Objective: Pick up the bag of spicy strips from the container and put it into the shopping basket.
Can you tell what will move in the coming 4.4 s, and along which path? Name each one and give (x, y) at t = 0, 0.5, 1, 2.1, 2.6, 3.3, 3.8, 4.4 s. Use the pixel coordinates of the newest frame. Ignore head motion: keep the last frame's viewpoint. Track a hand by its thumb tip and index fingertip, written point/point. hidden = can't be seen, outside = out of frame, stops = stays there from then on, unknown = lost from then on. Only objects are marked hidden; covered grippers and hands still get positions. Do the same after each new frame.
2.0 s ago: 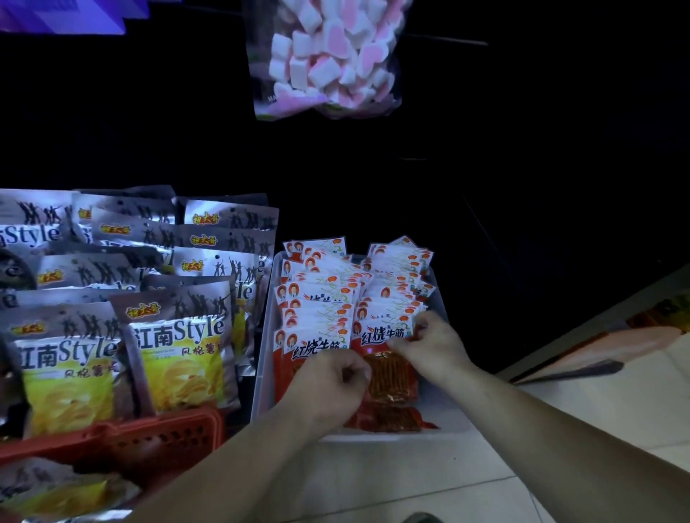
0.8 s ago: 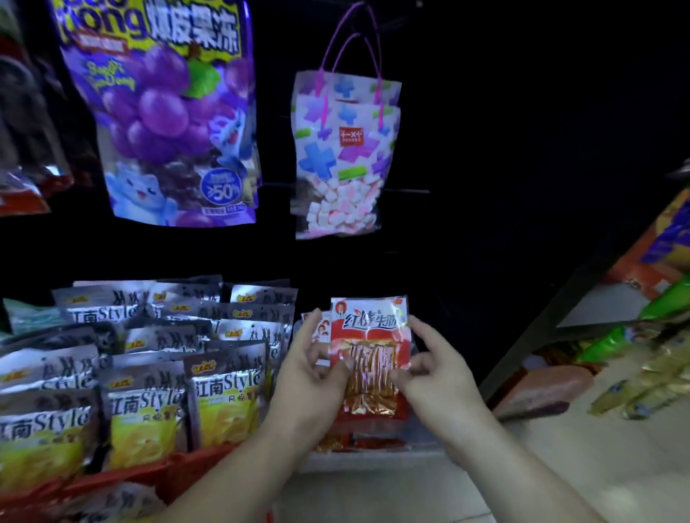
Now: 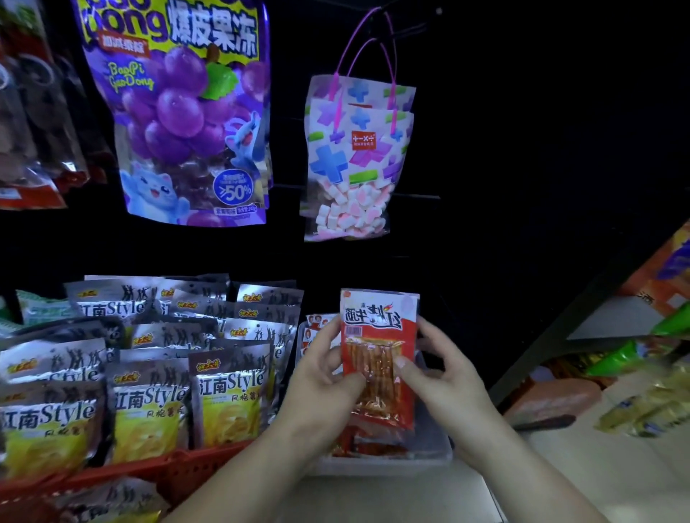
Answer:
red and white spicy strip packet: (378, 361) (388, 353) (397, 358) (384, 438) (384, 438) (384, 438) (384, 438) hidden
red and white spicy strip packet: hidden hidden hidden (382, 397) (380, 398) (388, 363) (402, 355) (405, 341)
left hand: (365, 374)/(361, 323) (357, 362)/(337, 310) (391, 399)/(413, 370) (344, 433)/(371, 425) (351, 414)/(367, 411) (378, 378)/(369, 336) (398, 373)/(382, 318) (412, 351)/(415, 317)
right hand: (396, 355)/(410, 314) (412, 349)/(431, 304) (392, 348)/(398, 309) (411, 421)/(397, 418) (392, 375)/(396, 372) (406, 335)/(419, 311) (414, 368)/(430, 323) (429, 351)/(416, 320)

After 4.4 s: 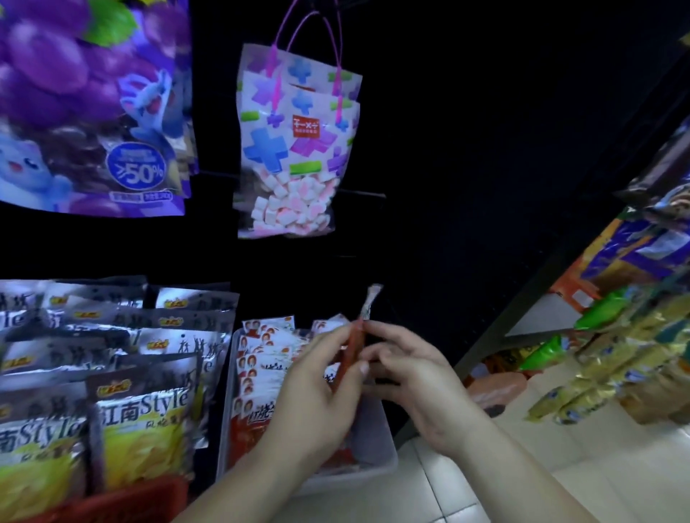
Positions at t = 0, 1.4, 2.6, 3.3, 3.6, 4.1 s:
red and white spicy strip packet: (351, 350) (327, 422) stops
red and white spicy strip packet: hidden (329, 393) (333, 379) (341, 388) (333, 397) (333, 353)
left hand: (358, 361)/(362, 323) (305, 423)/(312, 395) (344, 407)/(337, 357) (332, 374)/(305, 337) (304, 350)/(293, 328) (325, 386)/(307, 338)
right hand: (376, 358)/(362, 325) (342, 422)/(337, 422) (338, 347)/(342, 358) (352, 382)/(358, 339) (347, 388)/(348, 341) (375, 361)/(375, 332)

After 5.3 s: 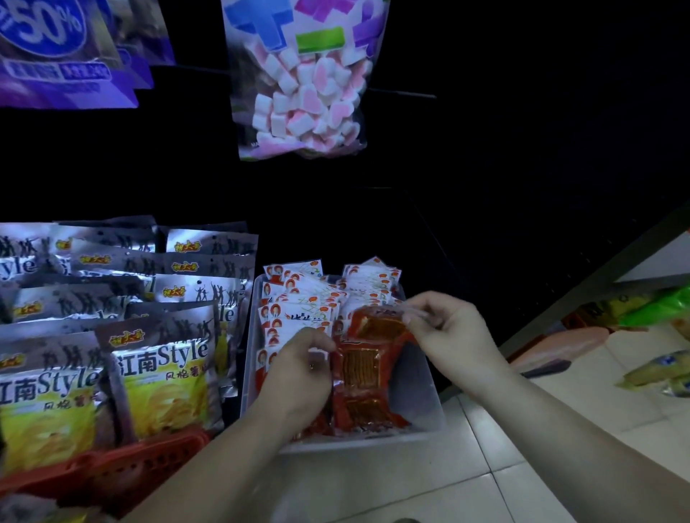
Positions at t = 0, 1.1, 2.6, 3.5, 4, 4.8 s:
red and white spicy strip packet: (379, 324) (370, 416) (370, 416) (370, 416) hidden hidden
red and white spicy strip packet: (361, 369) (363, 353) (380, 344) (383, 316) (407, 356) (370, 419)
left hand: (319, 361)/(338, 349) (331, 395)/(347, 379) (396, 337)/(382, 289) (375, 373)/(366, 304) (395, 395)/(390, 380) (344, 392)/(364, 395)
right hand: (406, 318)/(398, 319) (373, 332)/(369, 319) (413, 352)/(376, 299) (414, 337)/(407, 304) (425, 335)/(425, 284) (387, 413)/(363, 405)

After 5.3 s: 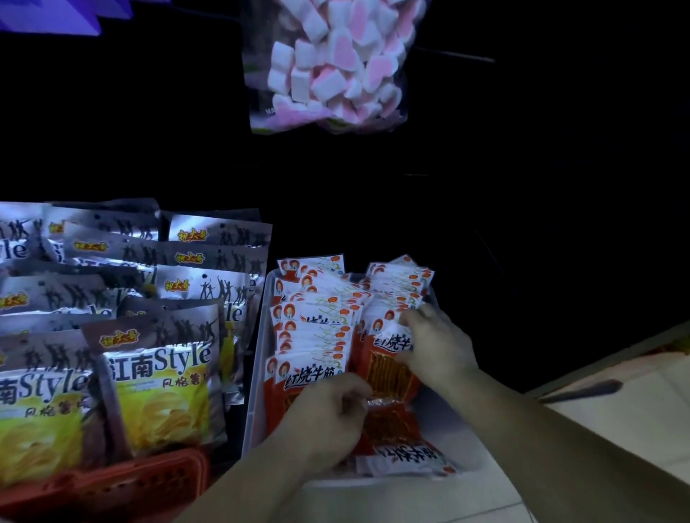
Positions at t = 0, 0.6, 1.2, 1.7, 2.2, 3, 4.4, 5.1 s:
red and white spicy strip packet: (386, 364) (410, 359) (418, 366) (410, 377) (441, 333) (449, 356) (400, 438) (400, 438)
red and white spicy strip packet: hidden hidden hidden hidden hidden hidden (394, 364) (395, 319)
left hand: (360, 398)/(375, 401) (379, 379)/(368, 364) (391, 365)/(352, 282) (418, 368)/(429, 320) (426, 419)/(410, 325) (453, 388)/(470, 362) (368, 376)/(375, 360) (369, 346)/(359, 317)
right hand: (396, 348)/(400, 316) (414, 332)/(426, 331) (457, 363)/(474, 273) (455, 361)/(435, 314) (470, 386)/(481, 288) (471, 343)/(484, 250) (418, 364)/(408, 332) (421, 292)/(419, 297)

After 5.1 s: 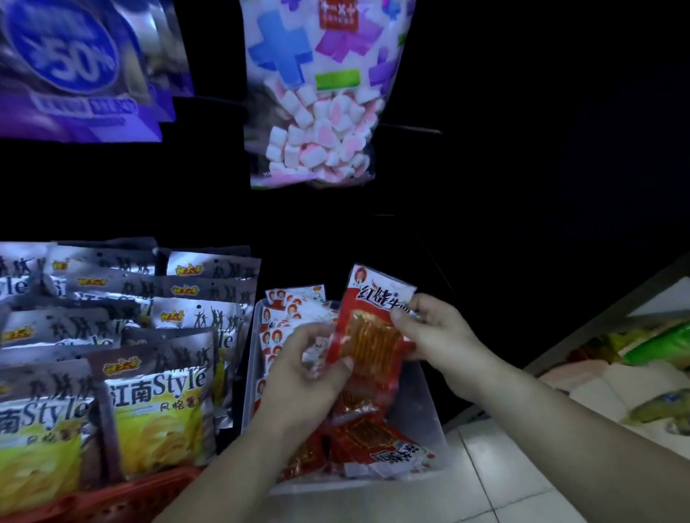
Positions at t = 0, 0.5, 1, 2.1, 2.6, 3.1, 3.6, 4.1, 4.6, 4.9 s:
red and white spicy strip packet: (370, 336) (223, 470) outside hidden hidden hidden hidden hidden hidden hidden
red and white spicy strip packet: hidden hidden (301, 467) (356, 374) (369, 372) (377, 372) (367, 364) (366, 362) (358, 359) (374, 364)
left hand: (348, 360)/(340, 335) (209, 418)/(149, 279) outside (343, 400)/(347, 375) (341, 400)/(339, 374) (351, 375)/(339, 341) (332, 359)/(319, 317) (379, 371)/(372, 324) (338, 346)/(352, 335) (372, 389)/(375, 351)
right hand: (390, 313)/(389, 317) (261, 391)/(242, 341) outside (383, 361)/(385, 366) (400, 365)/(397, 369) (399, 344)/(407, 349) (380, 353)/(389, 306) (372, 344)/(355, 330) (370, 364)/(381, 312) (366, 338)/(370, 319)

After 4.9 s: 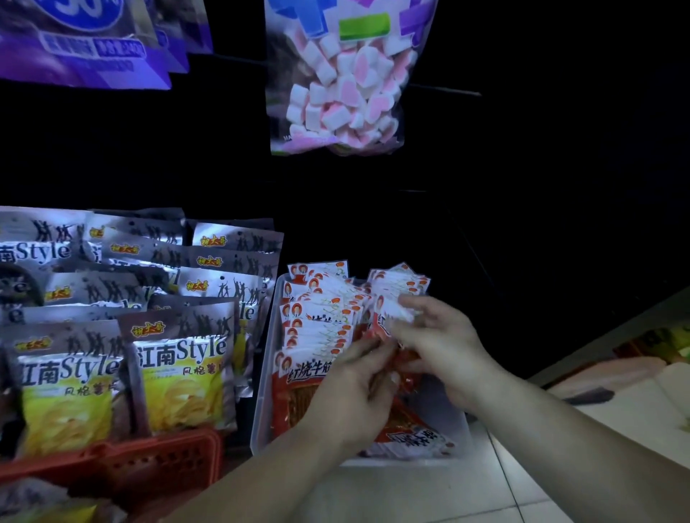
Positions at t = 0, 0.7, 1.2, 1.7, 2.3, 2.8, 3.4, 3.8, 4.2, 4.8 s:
red and white spicy strip packet: (394, 345) (382, 412) (382, 412) (382, 412) (382, 412) (382, 412) hidden hidden hidden hidden
red and white spicy strip packet: hidden (390, 352) (386, 351) (392, 351) (387, 338) (390, 336) (393, 325) (398, 344) (398, 319) (387, 356)
left hand: (392, 371)/(397, 333) (353, 373)/(373, 358) (358, 370)/(376, 353) (351, 362)/(368, 348) (381, 329)/(384, 310) (371, 335)/(373, 300) (404, 368)/(414, 357) (389, 345)/(378, 290) (391, 369)/(380, 308) (339, 365)/(355, 353)
right hand: (387, 319)/(392, 299) (401, 340)/(404, 313) (382, 348)/(397, 313) (412, 324)/(410, 324) (417, 286)/(394, 296) (400, 317)/(426, 291) (403, 309)/(402, 285) (406, 327)/(425, 273) (411, 329)/(407, 294) (416, 353)/(414, 348)

